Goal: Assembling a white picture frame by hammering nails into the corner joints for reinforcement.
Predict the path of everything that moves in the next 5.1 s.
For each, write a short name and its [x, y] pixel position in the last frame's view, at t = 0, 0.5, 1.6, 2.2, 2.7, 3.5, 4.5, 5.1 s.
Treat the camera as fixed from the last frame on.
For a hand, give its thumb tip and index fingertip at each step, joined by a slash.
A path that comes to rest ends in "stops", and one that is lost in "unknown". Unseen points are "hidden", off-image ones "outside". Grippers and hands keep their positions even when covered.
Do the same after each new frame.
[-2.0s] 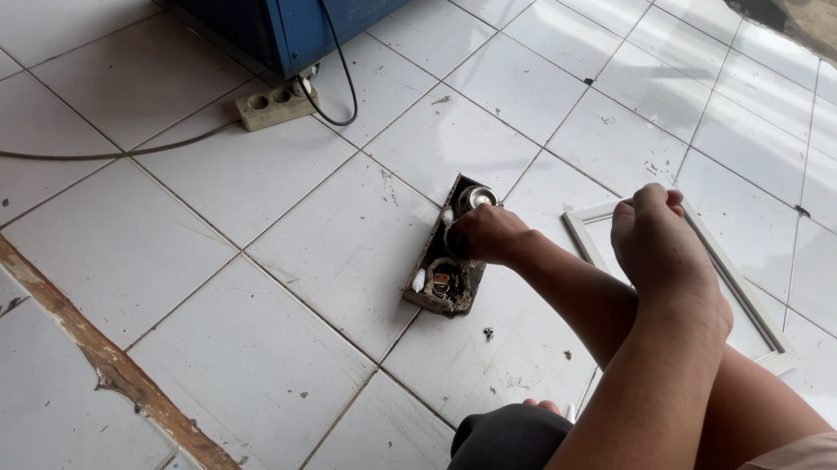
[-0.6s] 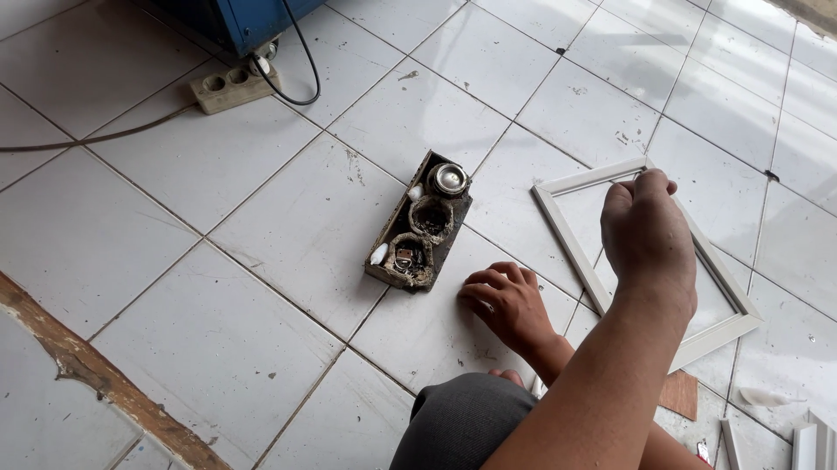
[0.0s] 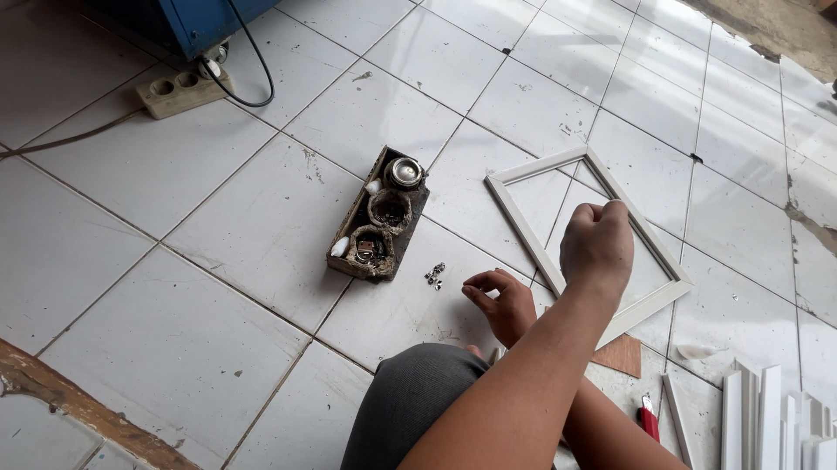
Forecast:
white picture frame: [587, 248] [587, 248] [615, 240] [627, 249] [627, 249] [606, 243] stops
small hammer with wooden handle: hidden [584, 439] [584, 439] [584, 439] [607, 388] [655, 364] [658, 357] [665, 363]
left hand: [617, 215]/[621, 219] [647, 327]/[633, 317] [620, 395]/[610, 374] [624, 353]/[611, 353] [618, 337]/[590, 345] [613, 407]/[602, 381] [625, 427]/[591, 387] [627, 426]/[593, 387]
right hand: [466, 288]/[466, 284] [676, 342]/[672, 332] [635, 337]/[640, 308] [632, 380]/[628, 377] [641, 410]/[637, 407] [676, 390]/[681, 353] [673, 380]/[669, 337] [675, 384]/[669, 341]

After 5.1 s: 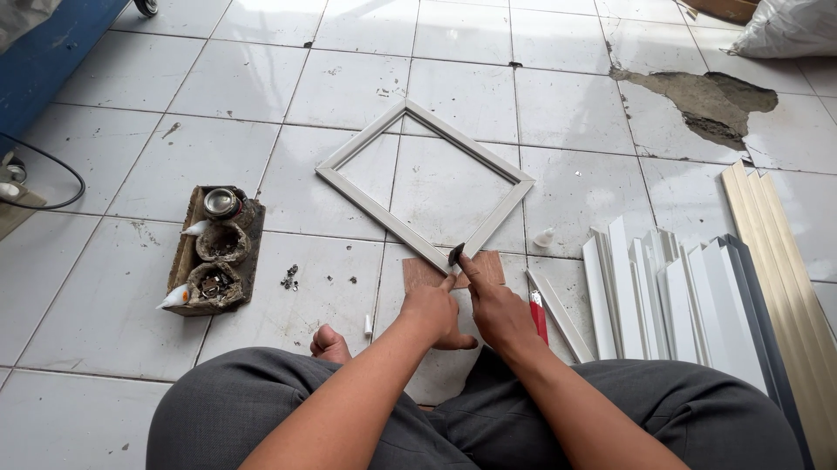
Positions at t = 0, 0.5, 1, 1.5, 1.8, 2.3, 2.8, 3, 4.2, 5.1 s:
small hammer with wooden handle: [471, 273] [478, 263] [479, 265] [472, 271] [477, 268] [479, 279] [455, 323] [480, 338] stops
left hand: [471, 338]/[448, 317] [473, 341]/[448, 319] [473, 339]/[447, 313] [476, 342]/[447, 317] [475, 340]/[446, 318] [474, 341]/[455, 319] [355, 234]/[372, 244] [321, 216]/[317, 202] [284, 188]/[289, 179] [459, 285]/[471, 275]
right hand: [475, 288]/[460, 255] [480, 281]/[473, 241] [478, 281]/[469, 241] [476, 289]/[464, 254] [480, 284]/[471, 246] [476, 291]/[475, 270] [438, 335]/[436, 321] [384, 315]/[381, 315] [260, 285]/[260, 281] [468, 276]/[474, 261]

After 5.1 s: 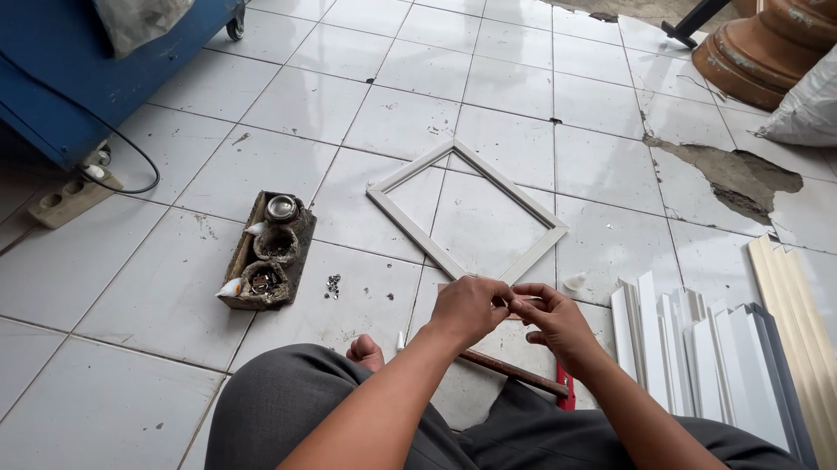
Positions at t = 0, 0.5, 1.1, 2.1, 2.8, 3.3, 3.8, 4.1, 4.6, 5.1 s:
small hammer with wooden handle: [504, 368] [504, 368] [504, 368] [504, 368] [504, 368] [478, 359] [522, 301] [515, 304] [507, 300] [510, 298]
left hand: [501, 309]/[512, 301] [522, 283]/[524, 272] [519, 282]/[514, 260] [499, 326]/[494, 296] [496, 328]/[490, 297] [472, 304]/[465, 298] [472, 311]/[475, 292] [472, 330]/[488, 303] stops
right hand: [509, 301]/[513, 290] [528, 269]/[516, 265] [528, 265]/[523, 261] [508, 278]/[500, 264] [500, 289]/[498, 266] [482, 353]/[489, 342] [527, 313]/[528, 309] [527, 321]/[523, 289] [520, 317]/[511, 282] [521, 312]/[514, 277]

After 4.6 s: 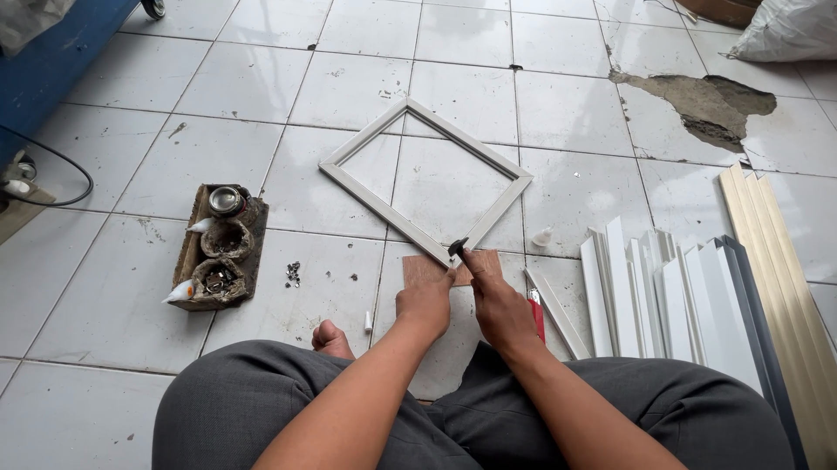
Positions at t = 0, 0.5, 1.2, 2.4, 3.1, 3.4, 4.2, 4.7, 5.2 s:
white picture frame: [426, 179] [424, 179] [424, 179] [424, 179] [416, 174] [417, 175] [505, 137] [460, 157] [455, 179]
small hammer with wooden handle: [471, 266] [473, 264] [471, 263] [471, 274] [457, 329] stops
left hand: [434, 302]/[450, 275] [435, 300]/[450, 274] [437, 300]/[451, 274] [439, 300]/[453, 273] [385, 215]/[387, 216] [384, 208]/[393, 210] [354, 172]/[375, 208] [424, 211]/[421, 214] [437, 235]/[433, 237]
right hand: [477, 285]/[465, 250] [477, 280]/[467, 244] [477, 280]/[466, 243] [476, 290]/[470, 258] [419, 277]/[423, 268] [403, 239]/[404, 215] [574, 176]/[568, 171] [550, 208]/[552, 170] [472, 252]/[480, 246]

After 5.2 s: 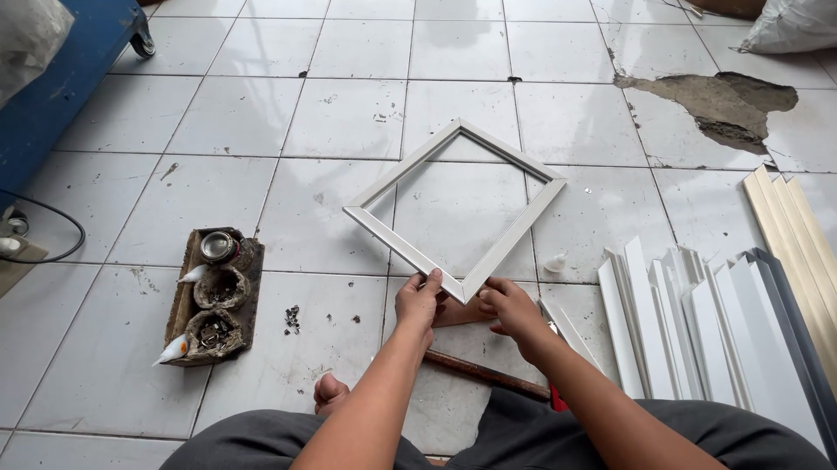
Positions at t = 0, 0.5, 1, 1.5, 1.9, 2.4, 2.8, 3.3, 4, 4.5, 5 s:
left hand: [440, 270]/[437, 271] [434, 284]/[427, 284] [393, 256]/[412, 289] [339, 259]/[352, 270] [357, 248]/[369, 247] [336, 253]/[350, 249] [387, 299]/[387, 288] [459, 358]/[459, 325] [475, 353]/[466, 329] stops
right hand: [479, 292]/[487, 282] [486, 292]/[488, 284] [493, 317]/[496, 335] [383, 323]/[388, 333] [260, 351]/[271, 340] [295, 339]/[299, 336] [426, 299]/[441, 298] [484, 292]/[480, 280] [460, 287]/[455, 257] stops

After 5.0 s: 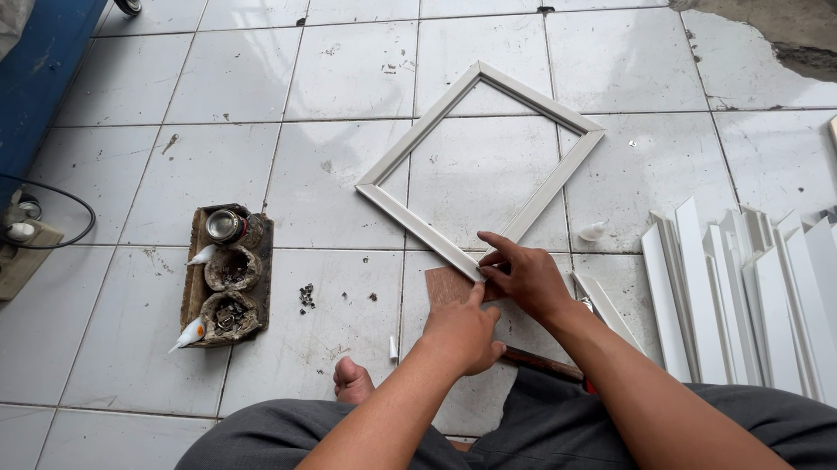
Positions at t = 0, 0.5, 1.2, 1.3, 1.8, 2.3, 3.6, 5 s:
white picture frame: [480, 170] [475, 178] [468, 183] stops
small hammer with wooden handle: [531, 360] [488, 344] [514, 281] [509, 285] [500, 282] stops
left hand: [497, 344]/[492, 315] [461, 320]/[449, 316] [483, 358]/[477, 328] [480, 350]/[477, 319] [488, 361]/[471, 331] [491, 366]/[468, 330] [498, 369]/[469, 332] [501, 372]/[471, 331]
right hand: [487, 271]/[481, 236] [474, 368]/[486, 343] [512, 324]/[516, 302] [511, 332]/[508, 290] [502, 327]/[483, 280] stops

